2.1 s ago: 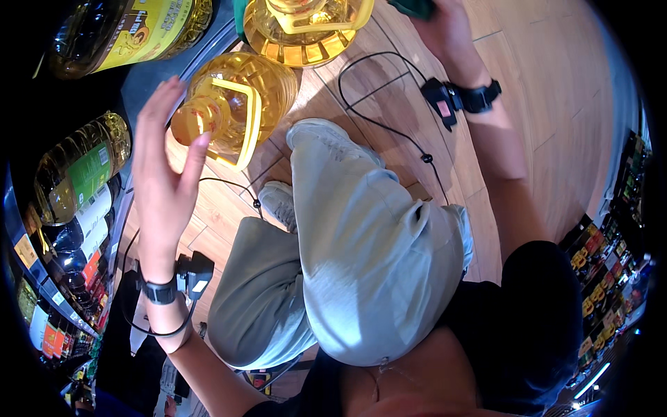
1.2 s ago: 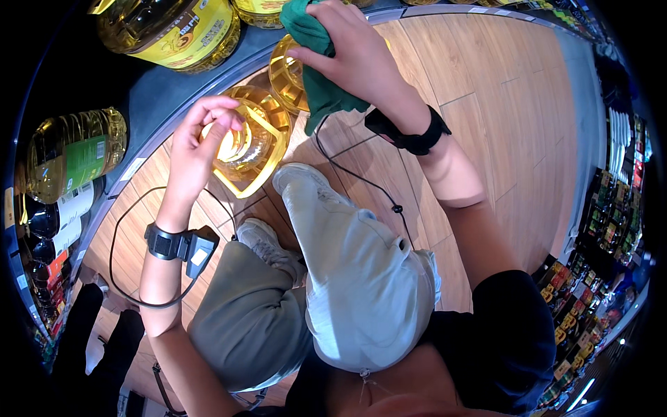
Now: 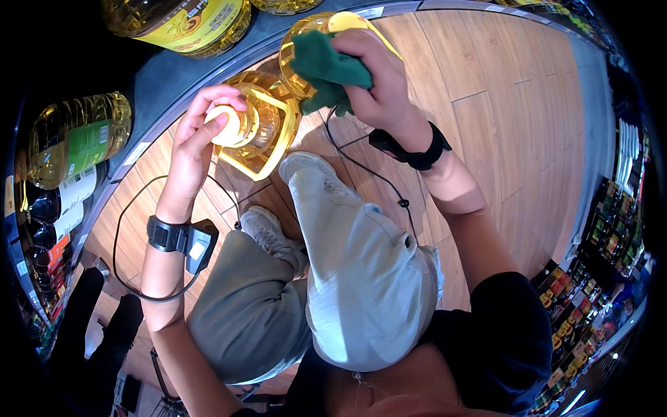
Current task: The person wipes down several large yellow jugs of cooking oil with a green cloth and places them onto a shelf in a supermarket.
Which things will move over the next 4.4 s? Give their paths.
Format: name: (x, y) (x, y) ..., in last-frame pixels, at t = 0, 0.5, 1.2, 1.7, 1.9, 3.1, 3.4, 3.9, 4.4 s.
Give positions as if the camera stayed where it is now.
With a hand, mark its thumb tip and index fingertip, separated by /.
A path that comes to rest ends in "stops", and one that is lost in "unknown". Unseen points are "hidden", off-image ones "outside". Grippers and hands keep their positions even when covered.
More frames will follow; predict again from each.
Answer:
large yellow oil jug with green label: (256, 119) (256, 119) (256, 119) (255, 120) (254, 120) (241, 126) (241, 152) (238, 178) (241, 167)
green cloth: (327, 71) (406, 53) (367, 68) (368, 70) (387, 54) (280, 143) (338, 90) (203, 137) (251, 97)
right hand: (340, 72)/(322, 50) outside (347, 12)/outside (353, 11)/outside (382, 6)/outside (283, 159)/(263, 132) (323, 99)/(346, 43) (203, 143)/(204, 131) (245, 97)/(248, 91)

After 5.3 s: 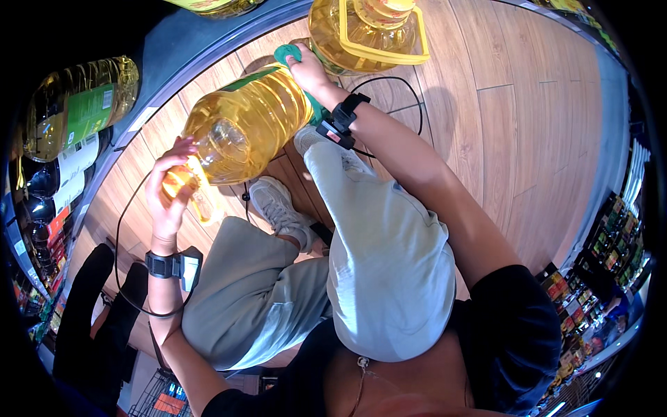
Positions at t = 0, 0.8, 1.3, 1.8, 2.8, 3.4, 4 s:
large yellow oil jug with green label: (246, 125) (225, 137) (233, 127) (253, 127) (233, 142) (244, 136) (233, 135)
green cloth: (291, 56) (289, 96) (284, 98) (279, 69) (271, 107) (274, 74) (260, 77)
left hand: (189, 186)/(186, 161) (158, 162)/(158, 146) (173, 140)/(163, 105) (197, 154)/(196, 133) (194, 168)/(188, 125) (197, 178)/(199, 148) (164, 177)/(162, 146)
right hand: (285, 57)/(289, 48) (215, 99)/(215, 87) (203, 131)/(189, 118) (268, 58)/(261, 60) (208, 149)/(196, 144) (255, 67)/(247, 71) (251, 74)/(249, 70)

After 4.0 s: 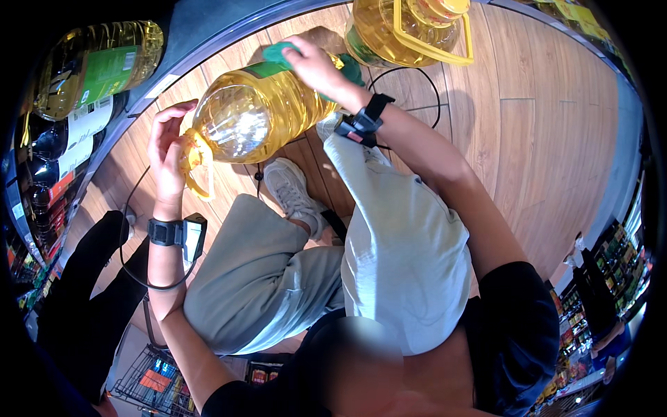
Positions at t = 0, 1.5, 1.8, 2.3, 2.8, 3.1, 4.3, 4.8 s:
large yellow oil jug with green label: (261, 109) (263, 71) (263, 66) (260, 61) (259, 58) (269, 58) (271, 67) (287, 80)
green cloth: (292, 55) (241, 43) (289, 26) (310, 37) (293, 43) (325, 61) (303, 33) (295, 40)
left hand: (181, 145)/(184, 112) (188, 44)/(193, 40) (212, 32)/(222, 23) (193, 26)/(199, 24) (205, 19)/(212, 17) (200, 25)/(205, 23) (211, 46)/(214, 43) (239, 69)/(242, 64)
right hand: (284, 51)/(281, 48) (243, 55)/(244, 35) (297, 12)/outside (320, 25)/(321, 13) (300, 41)/(306, 20) (335, 38)/(336, 21) (303, 16)/(297, 12) (276, 17)/(273, 13)

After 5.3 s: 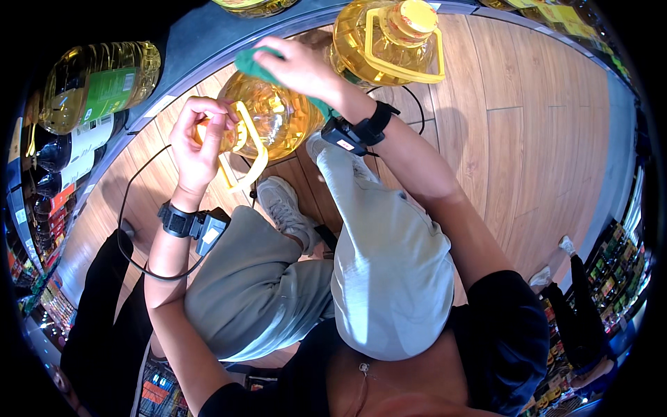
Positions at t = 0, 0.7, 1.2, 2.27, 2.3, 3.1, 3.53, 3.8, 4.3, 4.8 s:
large yellow oil jug with green label: (267, 115) (274, 115) (265, 127) (255, 138) (256, 139) (254, 131) (256, 136) (265, 117) (264, 120) (282, 120)
green cloth: (261, 65) (301, 72) (260, 94) (237, 104) (233, 116) (288, 86) (254, 122) (341, 76) (400, 49) (366, 62)
left hand: (220, 113)/(222, 110) (229, 121)/(233, 118) (213, 134)/(216, 96) (208, 160)/(209, 119) (208, 159)/(208, 118) (213, 157)/(216, 117) (215, 150)/(216, 104) (217, 128)/(231, 97) (256, 106)/(265, 99) (298, 84)/(305, 62)
right hand: (257, 59)/(253, 56) (285, 51)/(279, 55) (236, 85)/(234, 81) (219, 120)/(218, 109) (217, 124)/(216, 111) (258, 73)/(251, 72) (237, 111)/(230, 100) (337, 44)/(323, 12) outside (305, 169)/(278, 144)

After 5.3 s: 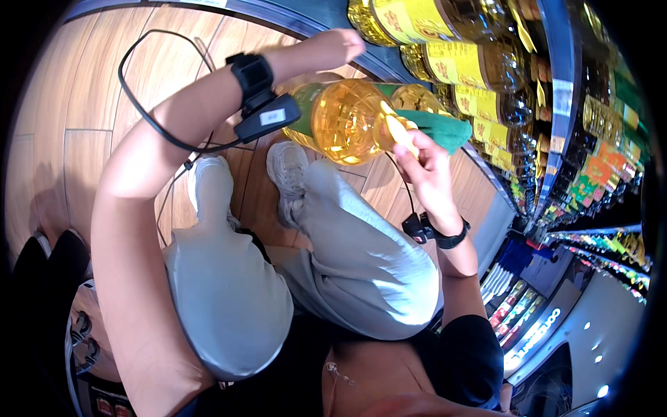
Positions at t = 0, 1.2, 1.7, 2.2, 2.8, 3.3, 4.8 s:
large yellow oil jug with green label: (342, 121) outside outside outside outside outside outside
left hand: (366, 56)/(362, 57) outside outside outside outside (399, 47)/(442, 16) unknown
right hand: (390, 150)/(389, 148) outside/(543, 15) outside outside (377, 12)/(496, 9) (340, 64)/(368, 37) outside

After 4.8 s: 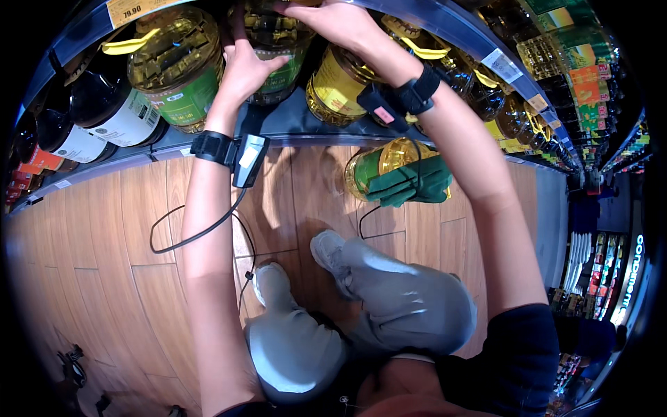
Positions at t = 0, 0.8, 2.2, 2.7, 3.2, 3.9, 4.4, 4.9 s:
large yellow oil jug with green label: (273, 44) (289, 42) (302, 27) stops
large yellow oil jug with green label: (388, 171) (388, 171) (388, 171) (388, 171) (391, 172) (374, 163) (379, 170) (383, 188)
green cloth: (412, 181) (412, 181) (415, 177) (470, 205) (483, 145) (400, 133) (418, 135) (418, 135)
left hand: (286, 47)/(244, 7) (311, 38)/(269, 6) (346, 141)/(344, 115) (422, 174)/(422, 148) (424, 178)/(434, 163) (400, 160)/(406, 137) (419, 160)/(428, 142) (352, 175)/(350, 190)
right hand: (291, 13)/(293, 3) (275, 27)/(276, 14) (422, 188)/(426, 159) (505, 198)/(505, 194) (512, 144)/(509, 132) (415, 128)/(416, 122) (401, 190)/(401, 170) (394, 207)/(407, 207)

